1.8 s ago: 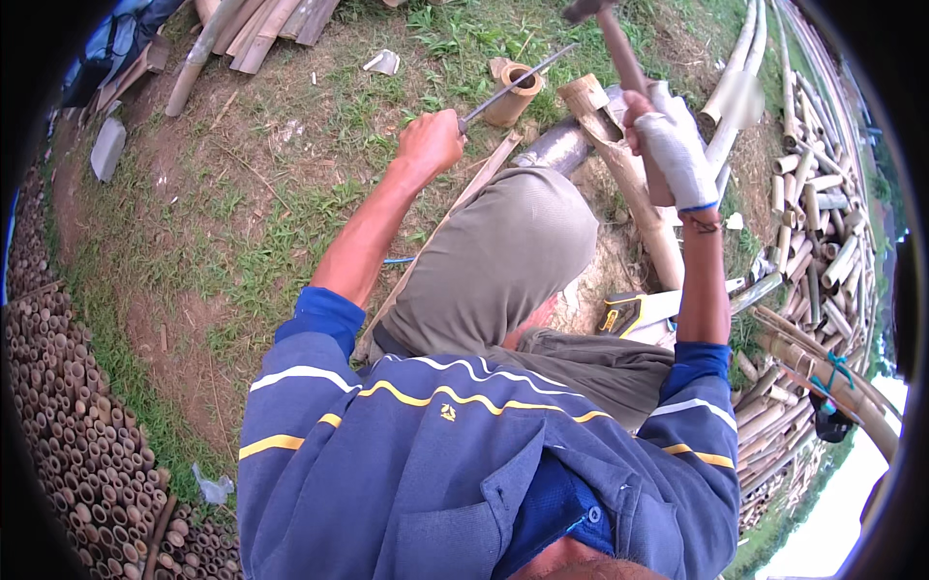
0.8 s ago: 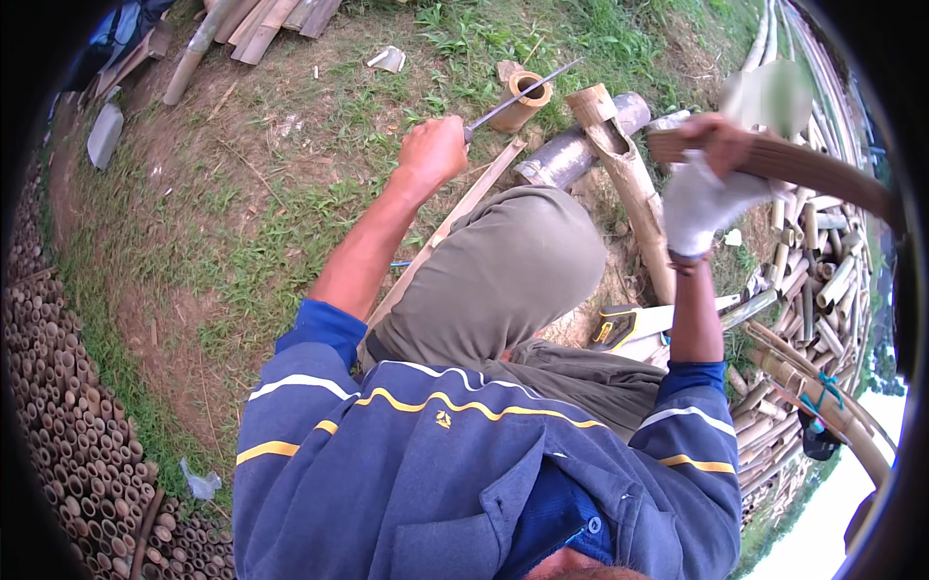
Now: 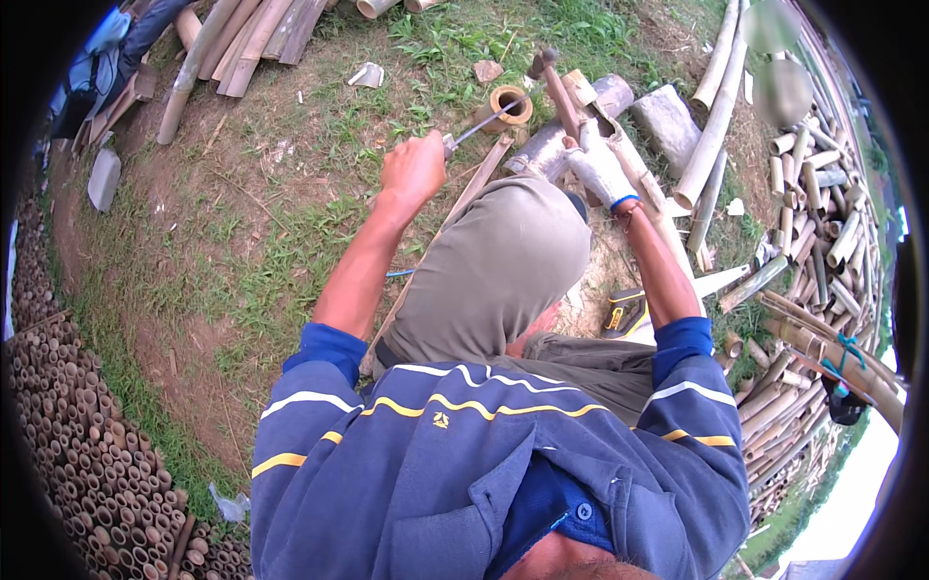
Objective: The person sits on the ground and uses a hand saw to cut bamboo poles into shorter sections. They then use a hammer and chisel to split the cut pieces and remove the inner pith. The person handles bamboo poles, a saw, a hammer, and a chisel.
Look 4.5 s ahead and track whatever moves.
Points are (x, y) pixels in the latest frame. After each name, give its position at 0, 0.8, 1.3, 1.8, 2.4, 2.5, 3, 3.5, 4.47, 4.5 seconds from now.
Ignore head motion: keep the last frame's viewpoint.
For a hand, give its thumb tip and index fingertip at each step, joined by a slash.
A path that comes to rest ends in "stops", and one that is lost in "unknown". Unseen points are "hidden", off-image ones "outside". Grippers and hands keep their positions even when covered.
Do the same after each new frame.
machete with dark blade: (486, 120) (452, 120) (435, 133) (432, 141) (411, 154) (412, 153) (402, 145) (460, 70) (474, 98) (474, 100)
wooden-handled hammer: (562, 104) (577, 98) (526, 122) (575, 91) (583, 78) (542, 101) (508, 165) (498, 164) (539, 102) (544, 101)
short bamboo section: (507, 109) (494, 110) (486, 118) (478, 127) (459, 136) (463, 134) (456, 122) (509, 79) (503, 93) (504, 90)
left hand: (441, 163)/(430, 154) (410, 179)/(398, 172) (392, 185)/(378, 177) (389, 194)/(376, 187) (375, 205)/(364, 195) (376, 203)/(365, 193) (374, 200)/(361, 192) (450, 78)/(425, 71) (454, 130)/(432, 120) (458, 134)/(436, 127)
right hand: (563, 137)/(576, 126) (575, 127)/(582, 127) (531, 157)/(543, 145) (551, 127)/(572, 112) (556, 106)/(581, 84) (526, 139)/(547, 119) (503, 192)/(513, 196) (495, 205)/(494, 204) (558, 143)/(570, 135) (558, 143)/(572, 137)

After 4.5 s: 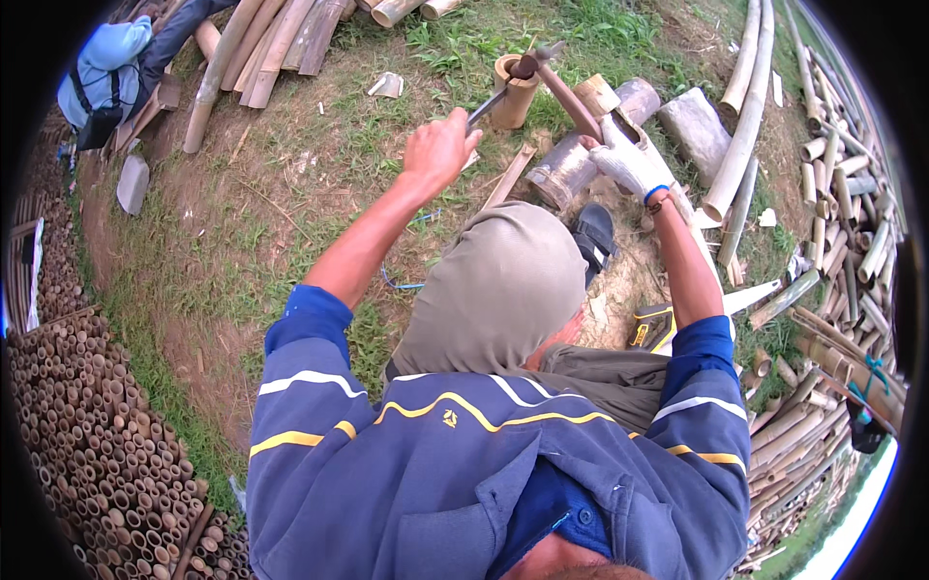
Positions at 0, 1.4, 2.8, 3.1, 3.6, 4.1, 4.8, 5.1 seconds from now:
machete with dark blade: (493, 100) (521, 74) (527, 77) (533, 76) (524, 80) (546, 82) (462, 82) (503, 65)
wooden-handled hammer: (568, 100) (746, 39) (587, 74) (589, 53) (566, 96) (583, 108) (562, 161) (553, 173)
short bamboo section: (514, 91) (525, 78) (536, 73) (540, 74) (543, 74) (563, 77) (488, 65) (525, 66)
left hand: (478, 136)/(456, 128) (493, 119)/(472, 110) (505, 116)/(489, 103) (506, 109)/(492, 96) (504, 100)/(491, 85) (517, 118)/(508, 101) (469, 131)/(459, 127) (469, 126)/(472, 143)
right hand: (582, 143)/(598, 137) (692, 34)/(696, 33) (586, 112)/(599, 97) (592, 93)/(607, 86) (573, 130)/(584, 133) (581, 144)/(596, 134) (588, 165)/(613, 156) (555, 137)/(568, 115)

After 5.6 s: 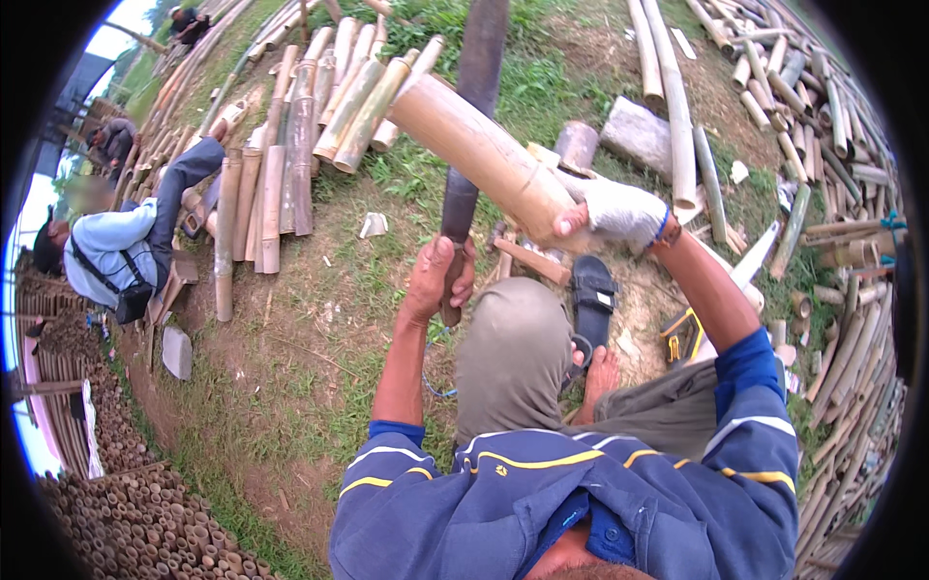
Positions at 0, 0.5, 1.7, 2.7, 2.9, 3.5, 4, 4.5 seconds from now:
machete with dark blade: (467, 152) (582, 232) (535, 147) (386, 207) (395, 236) (435, 220) stops
short bamboo section: (489, 159) (583, 238) (599, 127) (619, 162) (596, 177) (592, 217) (591, 186) (604, 184)
left hand: (441, 237)/(471, 251) (488, 350)/(487, 335) (536, 235)/(536, 253) (403, 239)/(392, 251) (405, 259)/(384, 256) (553, 219)/(560, 191) (575, 212)/(561, 182) (578, 203)/(576, 170)
right hand: (551, 231)/(525, 182) (662, 379)/(600, 266) (633, 269)/(601, 196) (702, 191)/(633, 198) (683, 196)/(622, 217) (665, 234)/(658, 218) (686, 350)/(695, 330) (670, 333)/(688, 329)

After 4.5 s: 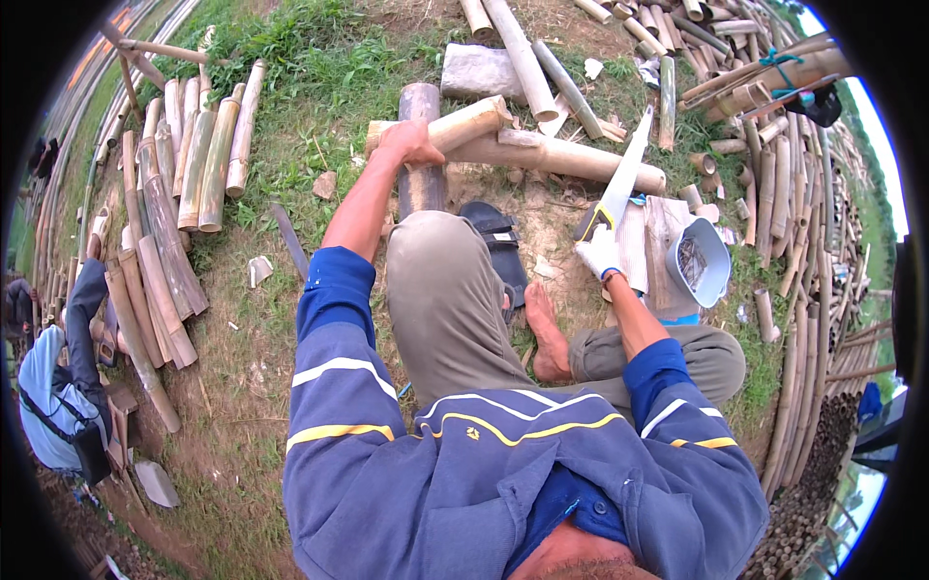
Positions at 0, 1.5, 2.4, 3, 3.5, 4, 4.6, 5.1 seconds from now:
short bamboo section: (453, 130) (459, 136) (463, 133) (456, 133) (451, 133) (452, 132) (455, 135) (452, 159)
hand saw with black and yellow handle: (618, 186) (522, 177) (514, 177) (505, 147) (501, 154) (512, 173) (520, 183) (497, 164)
left hand: (435, 160)/(421, 131) (436, 153)/(431, 121) (439, 157)/(427, 126) (434, 155)/(427, 126) (428, 157)/(423, 124) (429, 155)/(422, 122) (433, 158)/(428, 125) (429, 175)/(431, 147)
right hand: (580, 239)/(596, 227) (521, 265)/(533, 230) (506, 252)/(518, 219) (503, 209)/(517, 177) (504, 221)/(516, 186) (523, 252)/(531, 217) (527, 263)/(539, 226) (490, 230)/(506, 207)

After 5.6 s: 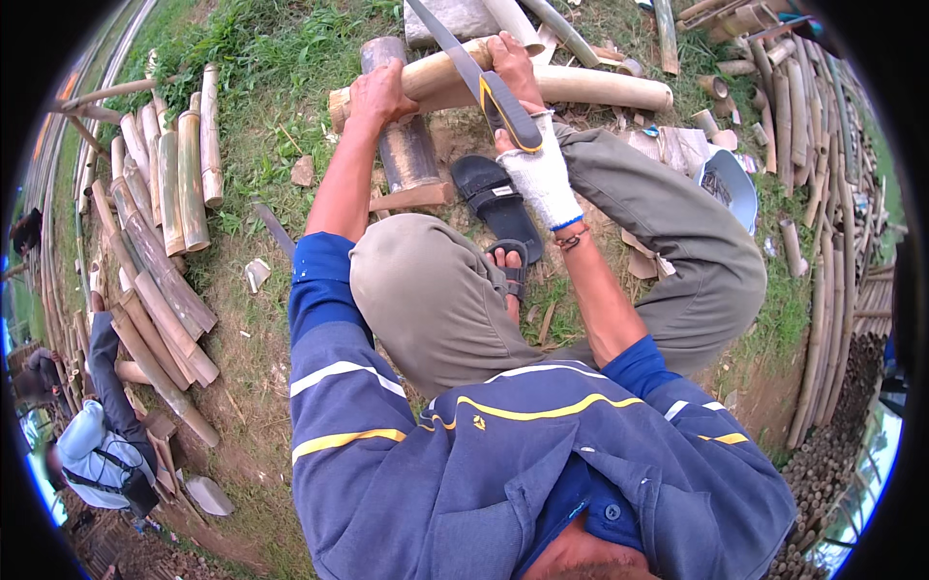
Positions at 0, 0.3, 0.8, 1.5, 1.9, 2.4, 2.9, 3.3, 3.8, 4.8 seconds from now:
hand saw with black and yellow handle: (473, 75) (464, 57) (477, 84) (502, 114) (469, 86) (464, 52) (469, 59) (452, 39) (485, 92) (455, 47)
right hand: (493, 137)/(508, 104) (491, 102)/(507, 71) (488, 145)/(501, 104) (530, 175)/(536, 132) (479, 145)/(497, 103) (473, 89)/(486, 58) (481, 102)/(499, 71) (469, 65)/(476, 59) (509, 145)/(516, 112) (465, 77)/(475, 54)

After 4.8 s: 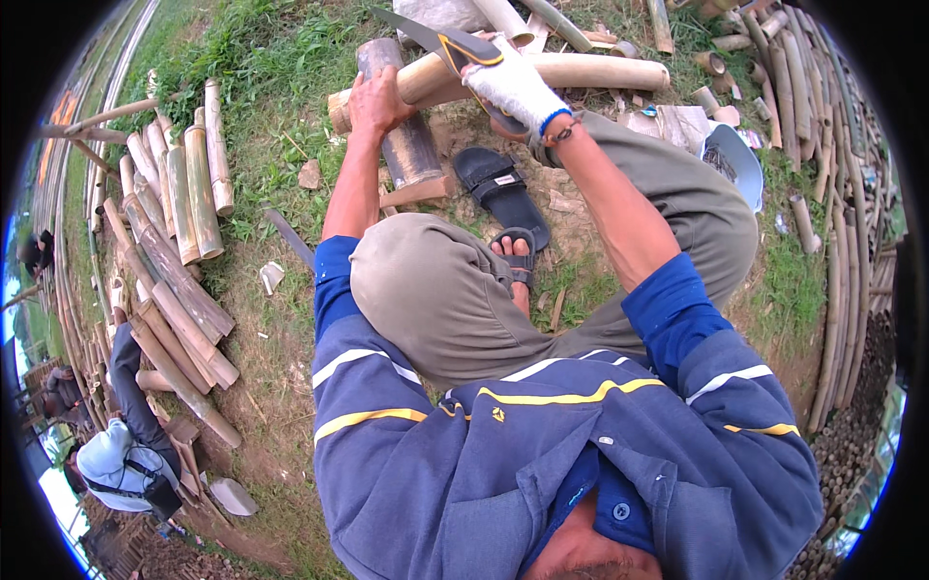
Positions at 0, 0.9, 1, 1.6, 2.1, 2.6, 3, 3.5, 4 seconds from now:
short bamboo section: (427, 77) (426, 86) (427, 83) (428, 86) (434, 84) (433, 88) (443, 81) (441, 83) (446, 74)
hand saw with black and yellow handle: (443, 43) (439, 60) (444, 56) (432, 54) (449, 70) (433, 65) (456, 56) (455, 54) (473, 43)
left hand: (414, 104)/(394, 77) (411, 112)/(394, 85) (412, 106)/(400, 77) (412, 109)/(400, 80) (409, 113)/(402, 81) (415, 111)/(403, 93) (413, 105)/(406, 84) (411, 97)/(410, 82) (409, 78)/(412, 64)
right hand: (456, 72)/(463, 49) (451, 83)/(459, 61) (464, 97)/(470, 73) (452, 83)/(461, 67) (469, 115)/(478, 78) (455, 99)/(464, 82) (483, 90)/(488, 62) (476, 77)/(483, 58) (495, 51)/(503, 26)

